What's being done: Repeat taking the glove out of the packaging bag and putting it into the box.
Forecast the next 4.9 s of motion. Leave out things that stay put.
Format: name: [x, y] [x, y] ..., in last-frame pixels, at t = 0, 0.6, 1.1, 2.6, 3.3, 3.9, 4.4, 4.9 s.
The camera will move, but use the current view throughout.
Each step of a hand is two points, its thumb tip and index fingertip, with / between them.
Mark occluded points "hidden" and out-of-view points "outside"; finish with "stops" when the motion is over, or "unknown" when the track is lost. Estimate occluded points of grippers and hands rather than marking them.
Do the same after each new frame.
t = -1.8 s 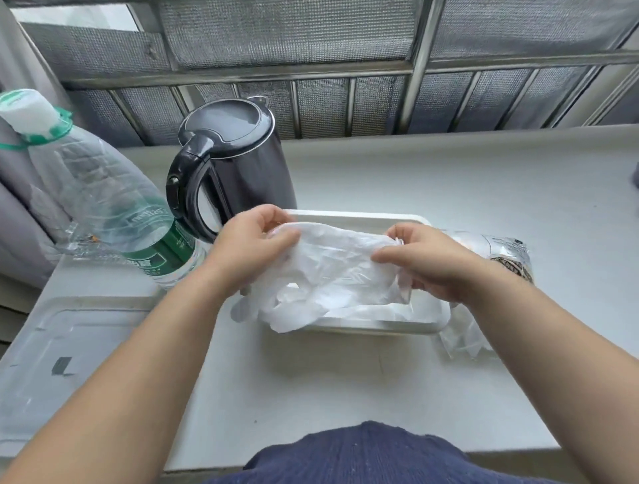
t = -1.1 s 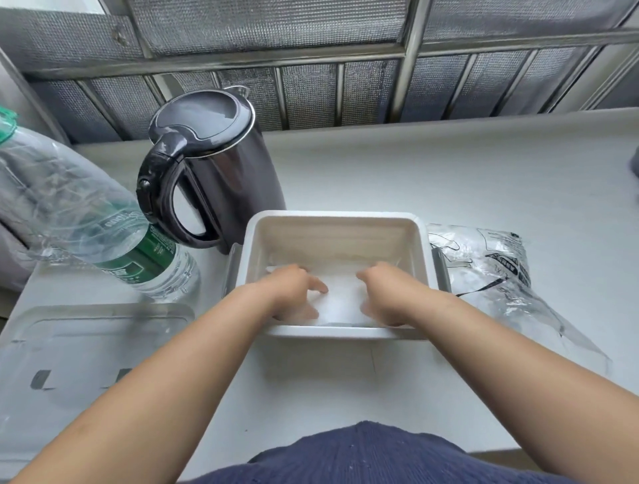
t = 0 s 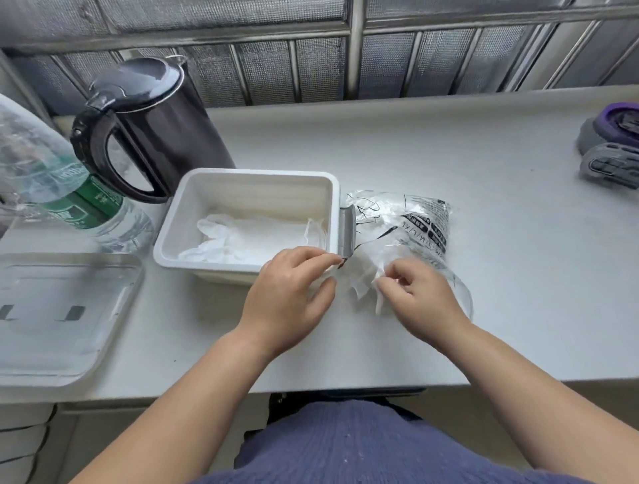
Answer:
white disposable glove: [377, 267] [354, 242] [222, 230] [264, 248] [252, 244] stops
white disposable glove: hidden hidden hidden hidden hidden hidden [384, 274] [376, 311]
left hand: [334, 277]/[339, 260] [318, 277]/[333, 244] [194, 194]/[198, 187] [235, 239]/[251, 225] [283, 251]/[293, 243] [306, 273]/[315, 271] [315, 276]/[320, 262] [363, 293]/[366, 247]
right hand: [378, 274]/[388, 292] [360, 184]/[342, 193] [251, 159]/[251, 165] [280, 224]/[275, 215] [323, 252]/[328, 268] [397, 290]/[392, 287] [398, 274]/[397, 288] [405, 255]/[414, 277]

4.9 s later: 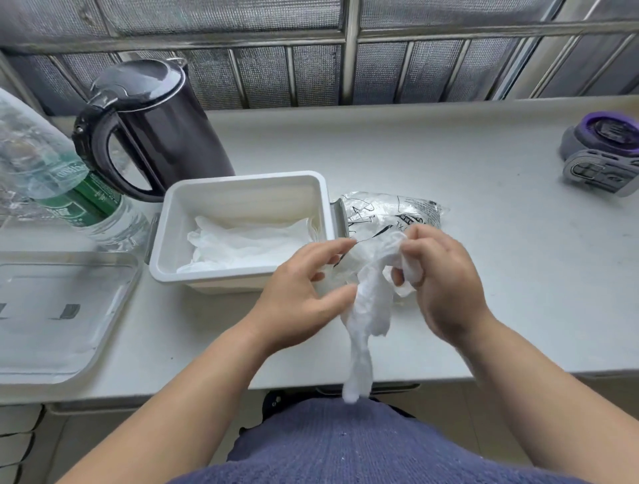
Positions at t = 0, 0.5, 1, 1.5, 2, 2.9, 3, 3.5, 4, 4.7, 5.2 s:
white disposable glove: [371, 299] [286, 231] [218, 222] [163, 150] [224, 190] [260, 245] [261, 245] [256, 242] stops
left hand: [358, 284]/[362, 241] [258, 230]/[289, 227] [182, 189]/[206, 188] [169, 159]/[214, 169] [185, 200]/[189, 178] [229, 243]/[256, 241] [231, 250]/[251, 232] [256, 235]/[259, 214] [319, 266]/[325, 258] [345, 283]/[352, 259] [373, 275]/[381, 251]
right hand: [399, 247]/[407, 266] [320, 158]/[303, 177] [245, 183]/[258, 152] [188, 135]/[162, 138] [271, 179]/[260, 185] [297, 233]/[294, 227] [298, 230]/[292, 226] [302, 232]/[299, 234] [395, 286]/[391, 272] [382, 270]/[378, 271] [367, 221]/[370, 213]

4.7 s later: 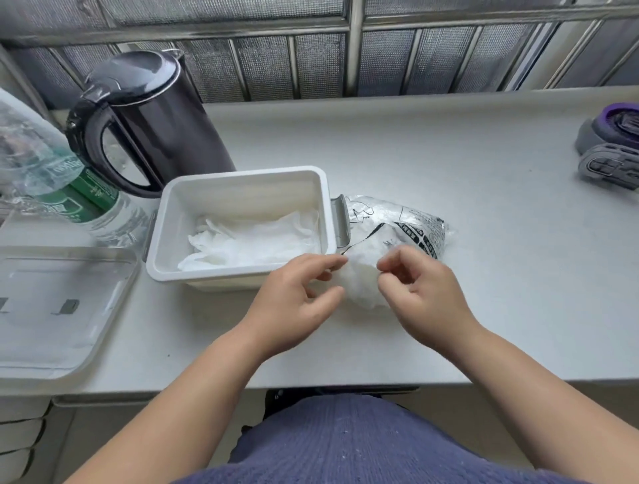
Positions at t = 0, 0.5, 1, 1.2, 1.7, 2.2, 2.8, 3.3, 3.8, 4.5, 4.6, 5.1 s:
white disposable glove: hidden [378, 278] [260, 239] [232, 214] [244, 187] [226, 208] [263, 252] [247, 247] stops
white disposable glove: hidden hidden hidden hidden hidden hidden hidden hidden hidden [365, 295] [386, 272] [410, 228]
clear printed plastic glove bag: [394, 237] [394, 237] [394, 237] [394, 237] [394, 237] [394, 237] [394, 237] [394, 237] [394, 237] [394, 237] [394, 237] [404, 190]
left hand: [342, 286]/[349, 261] [370, 279]/[377, 254] [219, 186]/[258, 189] [164, 161]/[215, 162] [207, 188]/[200, 139] [189, 190]/[198, 195] [224, 262]/[243, 251] [249, 236]/[258, 214] [345, 318]/[344, 268] [348, 329]/[357, 268] [359, 316]/[368, 250] [413, 266]/[405, 212]
right hand: [380, 273]/[375, 274] [362, 223]/[364, 216] [254, 220]/[255, 216] [252, 215]/[253, 203] [214, 154]/[209, 157] [272, 156]/[278, 174] [289, 262]/[293, 258] [275, 214]/[272, 210] [364, 319]/[366, 318] [379, 283]/[366, 277] [412, 257]/[398, 241] [403, 193]/[410, 207]

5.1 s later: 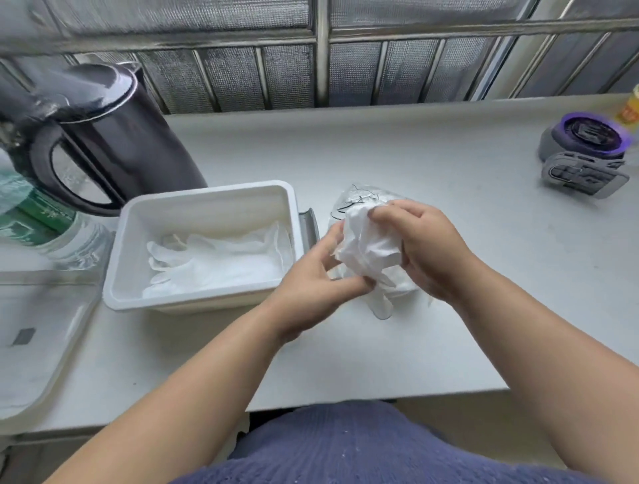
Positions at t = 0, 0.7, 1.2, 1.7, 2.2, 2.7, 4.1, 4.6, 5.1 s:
white disposable glove: [369, 245] [180, 238] [154, 221] [153, 210] [207, 262] [215, 263] [198, 260] stops
clear printed plastic glove bag: [364, 205] [363, 230] stops
left hand: [374, 283]/[366, 227] [175, 233]/[189, 222] [122, 200]/[123, 186] [120, 208]/[157, 203] [198, 264]/[214, 253] [176, 264]/[190, 253] [282, 278]/[287, 273] [286, 279]/[287, 281] [286, 273]/[292, 265]
right hand: [359, 211]/[367, 225] [181, 235]/[198, 234] [144, 192]/[137, 198] [214, 163]/[209, 174] [229, 246]/[222, 235] [268, 249]/[263, 246] [359, 288]/[365, 275] [356, 278]/[360, 273] [353, 256]/[347, 268]

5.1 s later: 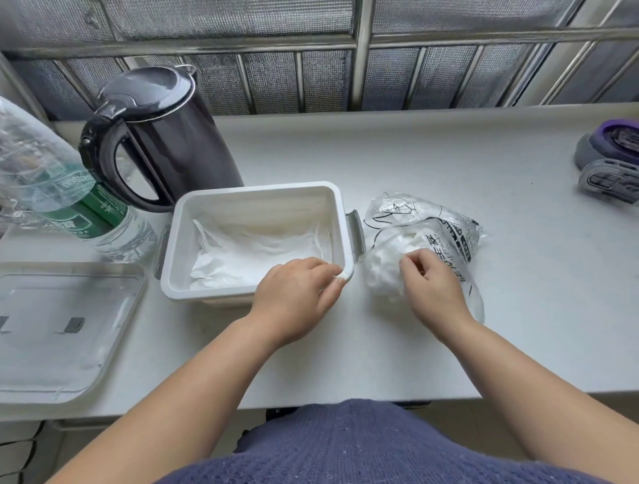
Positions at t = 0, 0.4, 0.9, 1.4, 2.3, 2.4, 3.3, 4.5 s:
white disposable glove: hidden [391, 270] [413, 275] [376, 227] [282, 211] [263, 212] [167, 176] [203, 232]
white disposable glove: hidden hidden hidden [356, 281] [267, 273] [255, 278] [165, 333] [207, 271]
left hand: [342, 271]/[343, 264] [343, 274]/[343, 262] [385, 282]/[383, 257] [347, 209]/[373, 224] [277, 213]/[256, 173] [248, 206]/[238, 187] [203, 229]/[250, 274] [208, 224]/[195, 210]
right hand: [404, 257]/[398, 269] [402, 255]/[397, 272] [414, 219]/[414, 235] [430, 158]/[431, 173] [279, 206]/[261, 206] [263, 202]/[248, 203] [223, 148]/[193, 141] [289, 223]/[299, 217]

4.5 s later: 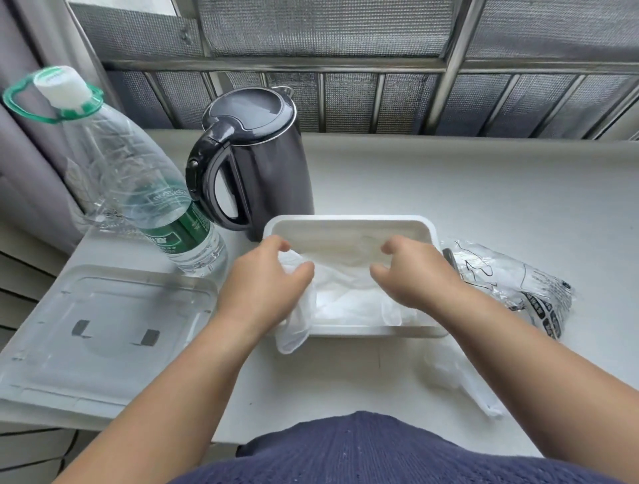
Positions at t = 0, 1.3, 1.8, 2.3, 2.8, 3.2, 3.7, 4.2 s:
white disposable glove: [297, 304] [309, 301] [349, 262] [333, 290] [349, 296] [370, 300] stops
left hand: [304, 257]/[285, 238] [333, 265]/[328, 262] [320, 272]/[332, 263] [291, 245]/[292, 218] [318, 306]/[349, 285] [360, 288]/[366, 269] [416, 327]/[409, 330] [416, 333]/[410, 328]
right hand: [381, 260]/[386, 252] [352, 256]/[354, 245] [356, 206]/[367, 214] [390, 240]/[402, 210] [371, 313]/[366, 283] [397, 275]/[395, 250] [471, 377]/[473, 354] [450, 374]/[440, 358]

